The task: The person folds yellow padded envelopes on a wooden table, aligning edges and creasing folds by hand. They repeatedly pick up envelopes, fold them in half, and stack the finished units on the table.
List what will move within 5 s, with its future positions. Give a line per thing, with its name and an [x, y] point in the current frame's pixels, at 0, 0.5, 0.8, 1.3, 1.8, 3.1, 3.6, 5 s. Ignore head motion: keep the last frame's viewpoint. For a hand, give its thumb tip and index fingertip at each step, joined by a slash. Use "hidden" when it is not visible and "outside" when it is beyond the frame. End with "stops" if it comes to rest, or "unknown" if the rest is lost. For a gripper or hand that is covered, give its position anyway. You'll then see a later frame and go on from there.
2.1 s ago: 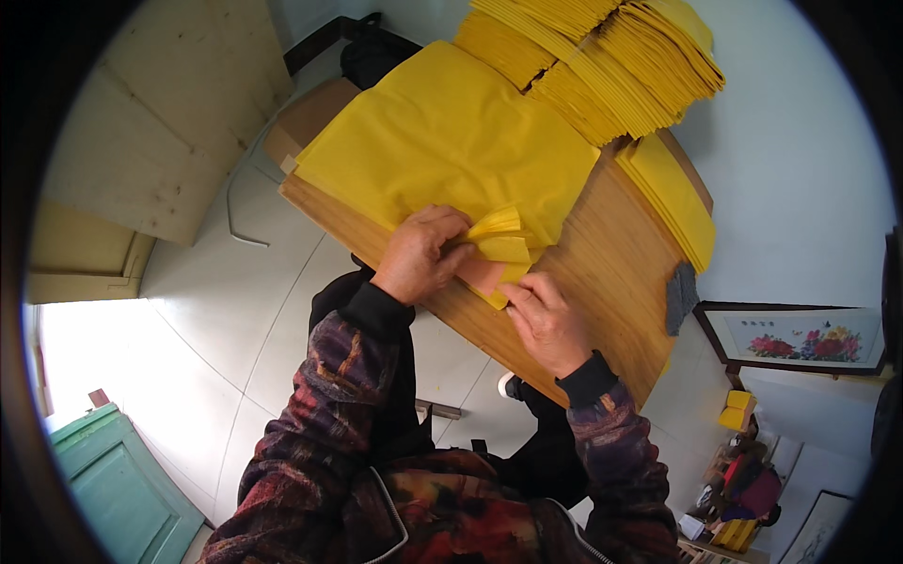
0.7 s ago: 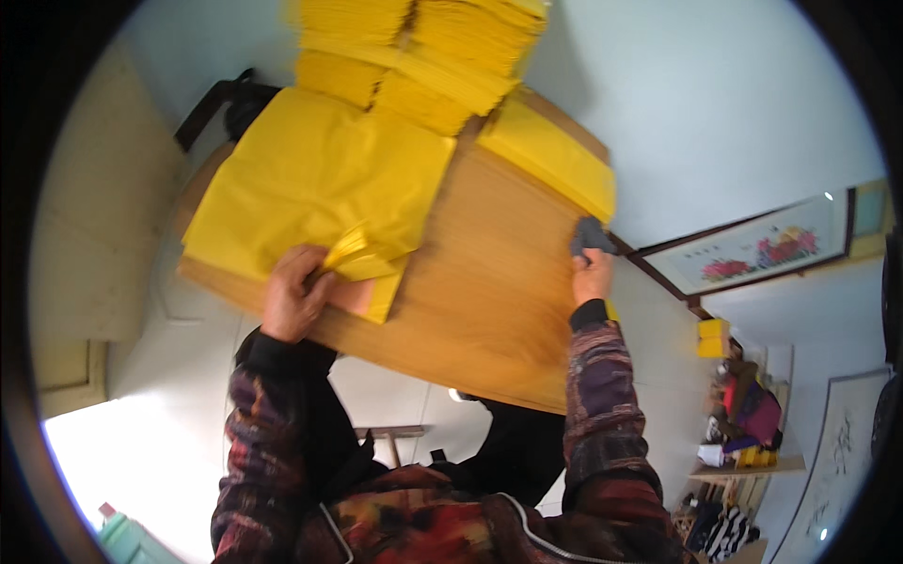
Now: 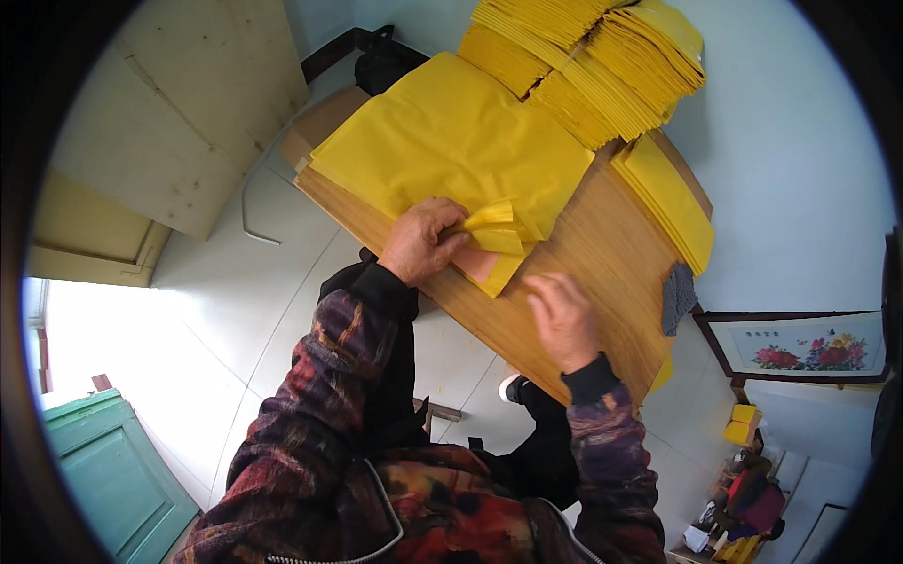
left hand: [461, 239]/[462, 225] [465, 242]/[467, 227] [466, 243]/[468, 228] [467, 245]/[468, 230] [471, 251]/[470, 233] [469, 259]/[468, 241] [463, 245]/[467, 231] [464, 246]/[468, 231]
right hand: [535, 301]/[534, 284] [510, 288]/[509, 278] [511, 284]/[516, 275] [513, 272]/[518, 273] [518, 246]/[524, 250] [512, 267]/[518, 268] [517, 288]/[521, 266] [517, 282]/[515, 273]

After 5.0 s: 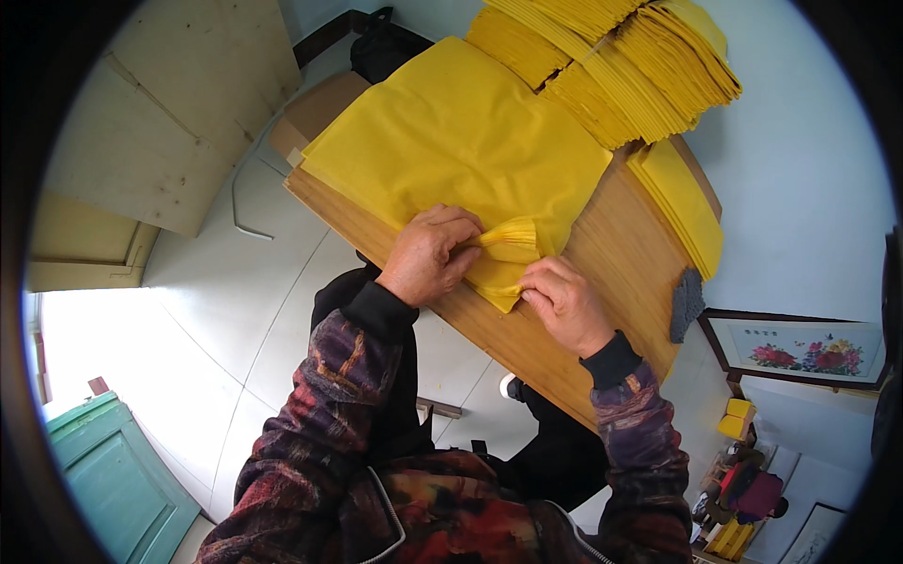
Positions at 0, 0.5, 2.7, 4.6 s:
right hand: [528, 293]/[527, 284] [526, 285]/[532, 282] [527, 294]/[524, 291] [516, 279]/[526, 276]

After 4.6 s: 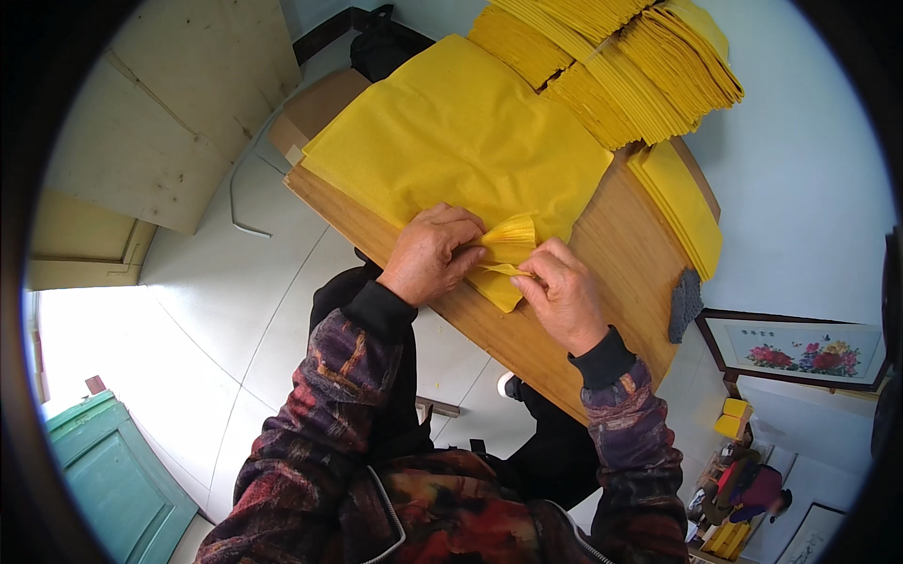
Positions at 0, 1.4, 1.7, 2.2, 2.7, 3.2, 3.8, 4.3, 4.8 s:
bunch of yellow envelope sheets: [460, 145] [462, 146] [460, 145] [462, 144] [470, 149] [482, 148] [460, 143] stops
right hand: [516, 279]/[527, 276] [524, 299]/[515, 287] [524, 295]/[519, 286] [520, 294]/[523, 292] [573, 287]/[578, 280] [666, 302]/[670, 305] [535, 314]/[532, 293] [517, 299]/[522, 289] [521, 293]/[524, 278]

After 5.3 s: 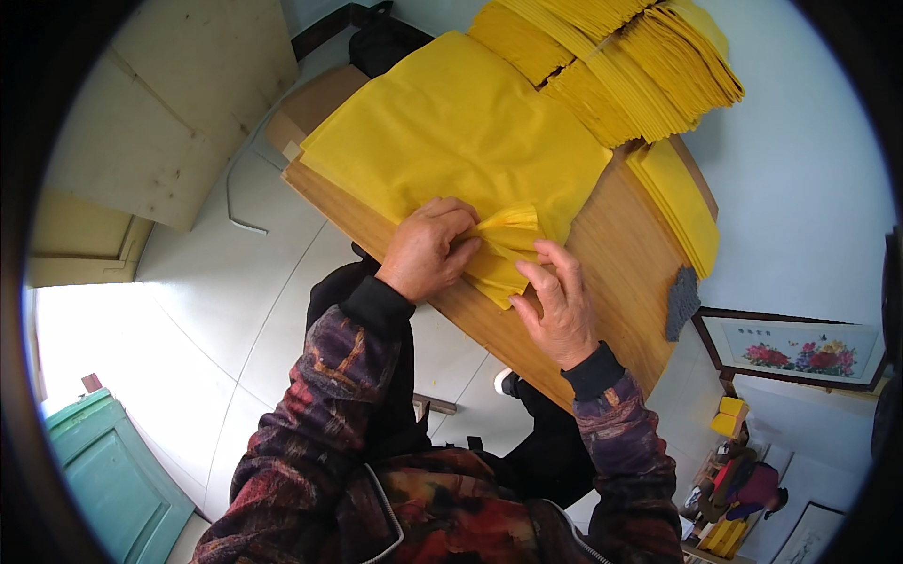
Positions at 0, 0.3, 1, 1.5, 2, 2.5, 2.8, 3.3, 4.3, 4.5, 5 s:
left hand: [471, 244]/[470, 233] [471, 244]/[469, 234] [459, 266]/[477, 232] [468, 246]/[472, 235] [467, 242]/[471, 231] [467, 245]/[471, 234] [459, 265]/[474, 243] [471, 252]/[471, 239] [462, 264]/[472, 244] [457, 266]/[469, 248] [468, 271]/[471, 253]
right hand: [517, 298]/[521, 262] [518, 295]/[521, 284] [518, 290]/[526, 276] [523, 290]/[532, 256] [518, 295]/[519, 271] [517, 288]/[526, 281] [518, 286]/[530, 278] [517, 289]/[527, 260] [516, 288]/[530, 281] stops

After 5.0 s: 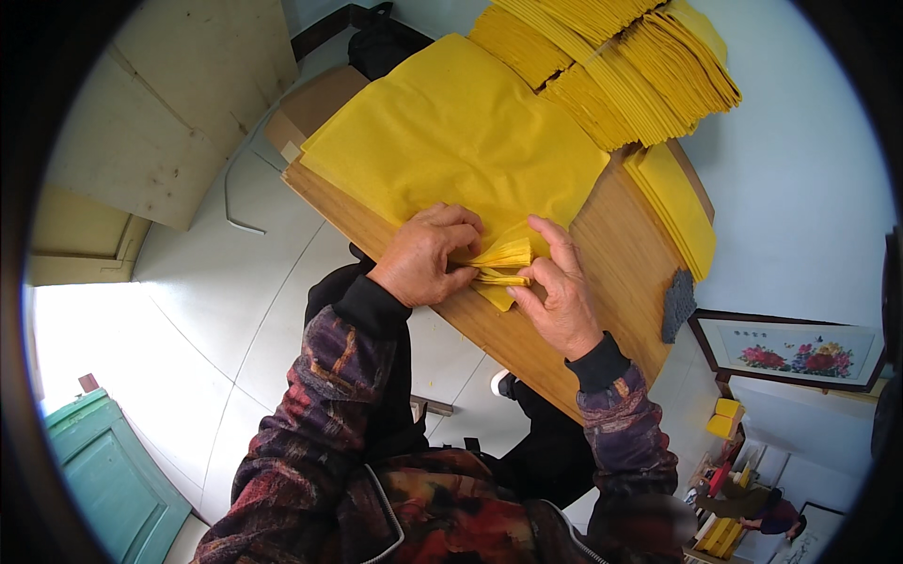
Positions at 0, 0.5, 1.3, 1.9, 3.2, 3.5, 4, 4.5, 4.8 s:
left hand: [466, 273]/[469, 255] [470, 261]/[471, 246] [471, 255]/[472, 240] [471, 257]/[469, 245] [471, 255]/[470, 243] [471, 256]/[471, 242] [473, 255]/[472, 242] [474, 255]/[471, 243] [478, 262]/[472, 245]
right hand: [514, 289]/[528, 282] [513, 294]/[528, 264] [514, 290]/[524, 287] [511, 303]/[517, 290] [515, 296]/[522, 302] [514, 295]/[522, 298] [513, 297]/[522, 297] [523, 281]/[529, 280] [524, 268]/[533, 268]

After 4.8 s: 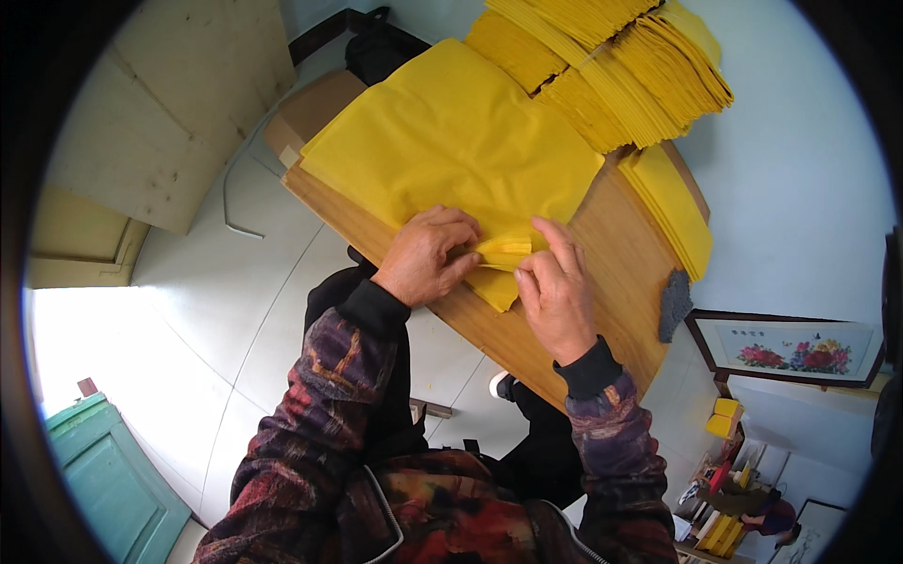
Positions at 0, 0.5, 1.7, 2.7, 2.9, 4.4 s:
bunch of yellow envelope sheets: [454, 147] [457, 149] [481, 159] [544, 246] [547, 278] [553, 314]
left hand: [475, 264]/[469, 247] [473, 262]/[475, 245] [439, 243]/[447, 229] [470, 272]/[475, 227] [452, 264]/[465, 223] [449, 270]/[442, 239]
right hand: [521, 269]/[530, 269] [531, 276]/[557, 233] [482, 249]/[479, 230] [591, 359]/[600, 351] [579, 392]/[587, 386] [596, 387]/[608, 374]

